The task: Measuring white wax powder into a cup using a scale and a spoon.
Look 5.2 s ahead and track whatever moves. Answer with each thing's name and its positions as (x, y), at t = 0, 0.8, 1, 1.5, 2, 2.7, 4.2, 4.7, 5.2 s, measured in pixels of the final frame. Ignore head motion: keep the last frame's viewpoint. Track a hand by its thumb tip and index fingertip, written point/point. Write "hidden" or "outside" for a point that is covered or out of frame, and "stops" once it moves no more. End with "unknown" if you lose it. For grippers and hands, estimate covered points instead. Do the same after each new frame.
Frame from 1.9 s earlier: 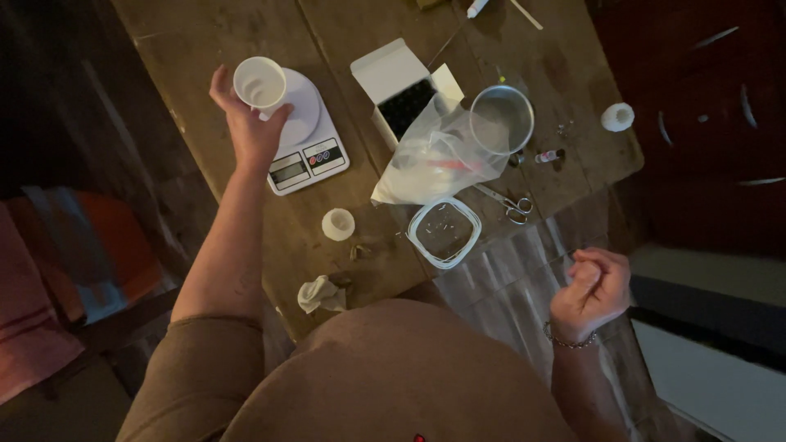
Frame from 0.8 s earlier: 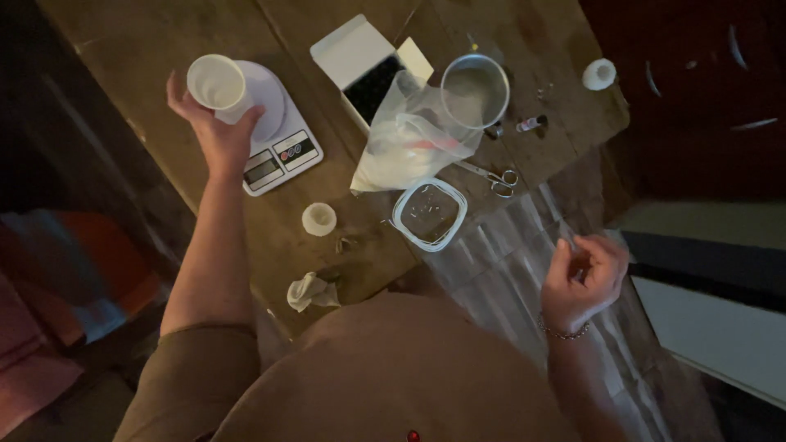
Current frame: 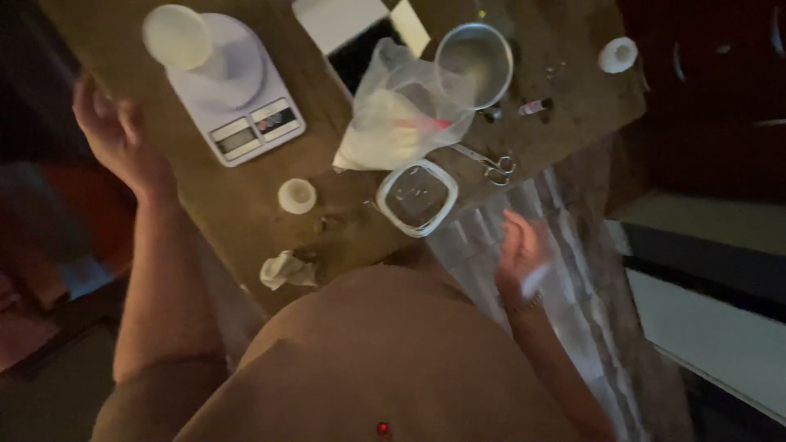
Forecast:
white plastic cup: (185, 42) (205, 80) (209, 89) (415, 183) (628, 120) (569, 78) (553, 71) (550, 70) (548, 68)
left hand: (127, 106)/(86, 82) (233, 98)/(204, 75) (227, 93)/(211, 83) (470, 193)/(419, 131) (687, 200)/(653, 73) (475, 101)/(455, 96) (535, 134)/(532, 134) (530, 134)/(527, 134) (528, 136)/(526, 135)
right hand: (518, 224)/(507, 215) (605, 192)/(603, 182) (594, 186)/(591, 175) (582, 197)/(588, 187) (612, 174)/(651, 112) (593, 108)/(606, 56) (592, 85)/(573, 51) (593, 79)/(567, 52) (581, 84)/(571, 47)

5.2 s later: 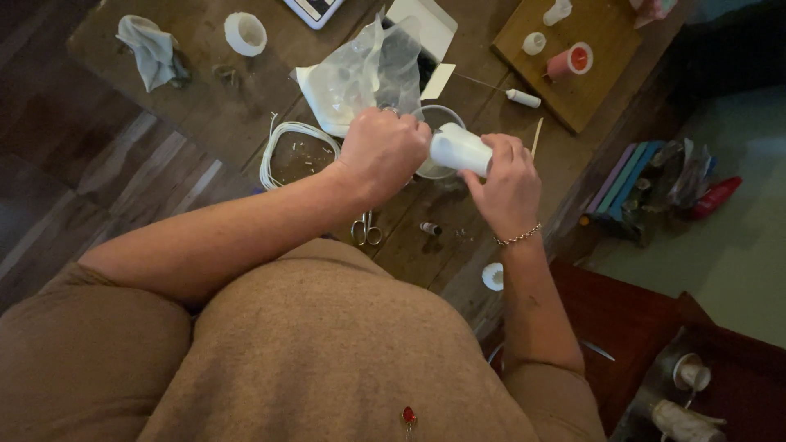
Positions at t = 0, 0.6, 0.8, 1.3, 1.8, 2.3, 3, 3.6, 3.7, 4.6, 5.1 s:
white plastic cup: (462, 150) (461, 155) (459, 158) (478, 165) (518, 198) (465, 220) (441, 232) (446, 229) (448, 229) (467, 226) (480, 222)
left hand: (409, 145)/(409, 143) (409, 147)/(409, 144) (411, 146)/(410, 141) (409, 138)/(412, 133) (412, 163)/(412, 161) (402, 168)/(399, 169) (407, 166)/(403, 164) (402, 170)/(397, 169) stops
right hand: (464, 174)/(486, 139) (459, 178)/(484, 135) (460, 181)/(483, 139) (474, 188)/(504, 165) (493, 225)/(506, 196) (435, 237)/(473, 201) (407, 241)/(446, 211) (412, 238)/(449, 210) (414, 239)/(454, 211) (430, 238)/(471, 209) (443, 232)/(485, 204)

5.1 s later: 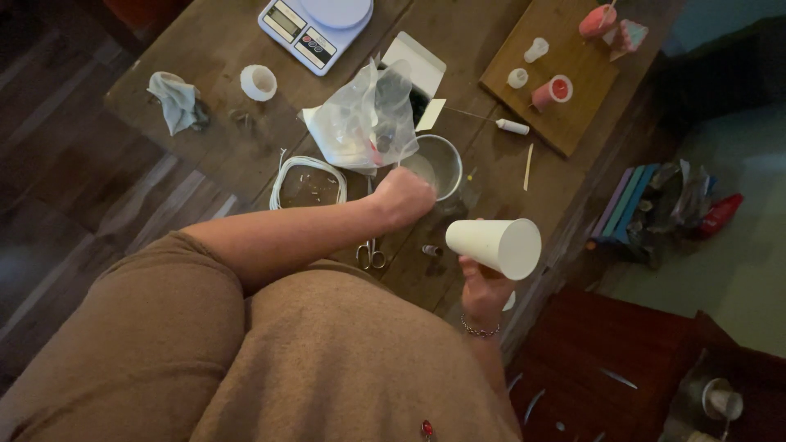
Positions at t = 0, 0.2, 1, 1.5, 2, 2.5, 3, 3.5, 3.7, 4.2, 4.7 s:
white plastic cup: (496, 244) (502, 241) (430, 257) (322, 187) (277, 127) (297, 154) (302, 152) (301, 146) stops
clear plastic bag of white wax powder: (364, 120) (364, 120) (364, 120) (364, 120) (364, 120) (364, 120) (384, 118) (381, 122) (388, 123) (405, 127) (406, 130)
left hand: (416, 200)/(411, 203) (418, 200)/(413, 202) (399, 281)/(421, 205) (334, 213)/(342, 169) (290, 161)/(291, 120) (300, 184)/(308, 142) (304, 183)/(310, 138) (309, 176)/(306, 136) (307, 176)/(305, 135) (309, 177)/(309, 135) (311, 181)/(312, 142)
right hand: (462, 256)/(500, 228) (468, 255)/(502, 228) (409, 251)/(440, 228) (348, 215)/(378, 190) (416, 208)/(425, 200) (381, 144)/(371, 126) (375, 142)/(376, 137) (387, 127)/(393, 139) (389, 128)/(397, 137) (382, 122)/(390, 133) (385, 118)/(389, 127)

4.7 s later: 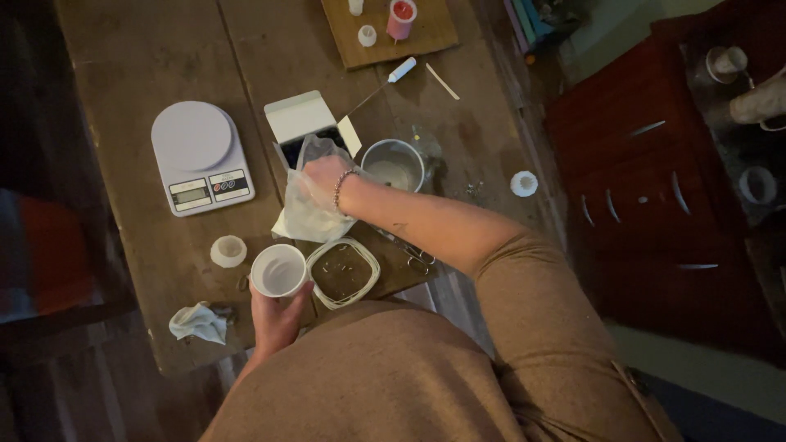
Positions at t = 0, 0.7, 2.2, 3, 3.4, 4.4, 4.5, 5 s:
white plastic cup: (279, 273) (279, 275) (283, 260) (282, 249) (277, 249) (289, 242) (294, 240) (300, 236)
large red-handled spoon: hidden hidden (316, 190) (318, 206) (318, 200) (366, 179) stops
clear plastic bag of white wax powder: (317, 196) (307, 194) (285, 223) (306, 215) (294, 218) (289, 210) stops
left hand: (309, 285)/(281, 263) (308, 286)/(285, 263) (304, 274)/(282, 250) (296, 263)/(290, 238) (293, 262)/(282, 237) (307, 264)/(268, 230) (312, 262)/(272, 228) (320, 259)/(279, 225)
right hand: (304, 188)/(314, 188) (275, 228)/(281, 220) (311, 193)/(318, 190) (316, 210)/(324, 203) (331, 195)/(318, 197) (395, 179)/(384, 173) stops

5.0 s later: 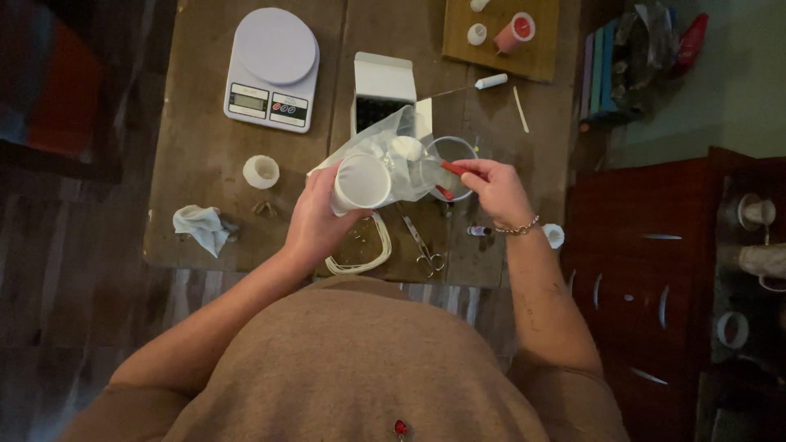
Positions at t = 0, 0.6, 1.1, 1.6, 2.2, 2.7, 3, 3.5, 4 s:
white plastic cup: (361, 183) (360, 183) (360, 183) (344, 187) (330, 189) (321, 190) (255, 150) (211, 37) (170, 43)
large red-handled spoon: (440, 162) (449, 162) (451, 164) (382, 189) (362, 189) (370, 185) (396, 157) (433, 168) (352, 179)
left hand: (368, 212)/(348, 163) (367, 215)/(345, 163) (367, 215)/(342, 161) (353, 212)/(325, 161) (330, 215)/(310, 167) (329, 207)/(305, 165) (283, 169)/(250, 141) (246, 68)/(207, 29) (212, 75)/(191, 43)
right hand: (463, 177)/(455, 165) (473, 178)/(467, 165) (483, 183)/(472, 168) (410, 196)/(402, 182) (395, 194)/(382, 182) (408, 197)/(394, 179) (427, 179)/(426, 159) (442, 203)/(449, 183) (352, 210)/(350, 201)

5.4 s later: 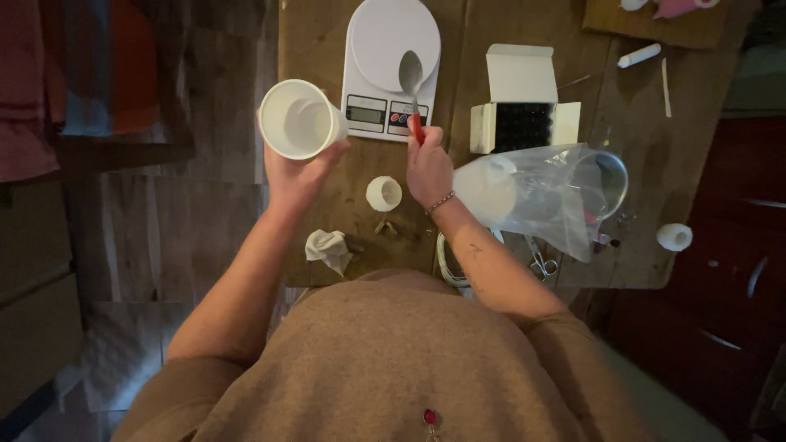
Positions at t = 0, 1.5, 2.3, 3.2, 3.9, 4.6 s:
white plastic cup: (301, 120) (293, 121) (317, 43) (405, 20) stops
large red-handled spoon: (414, 107) (414, 94) (415, 88) (468, 168) (473, 168) (470, 151)
left hand: (346, 145)/(305, 104) (339, 146)/(294, 101) (357, 77)/(308, 35) (414, 60)/(396, 4) (411, 68)/outside (409, 67)/outside
right hand: (411, 137)/(424, 130) (412, 125)/(427, 119) (409, 121)/(419, 113) (452, 194)/(459, 186) (457, 193)/(462, 187) (459, 182)/(464, 173)

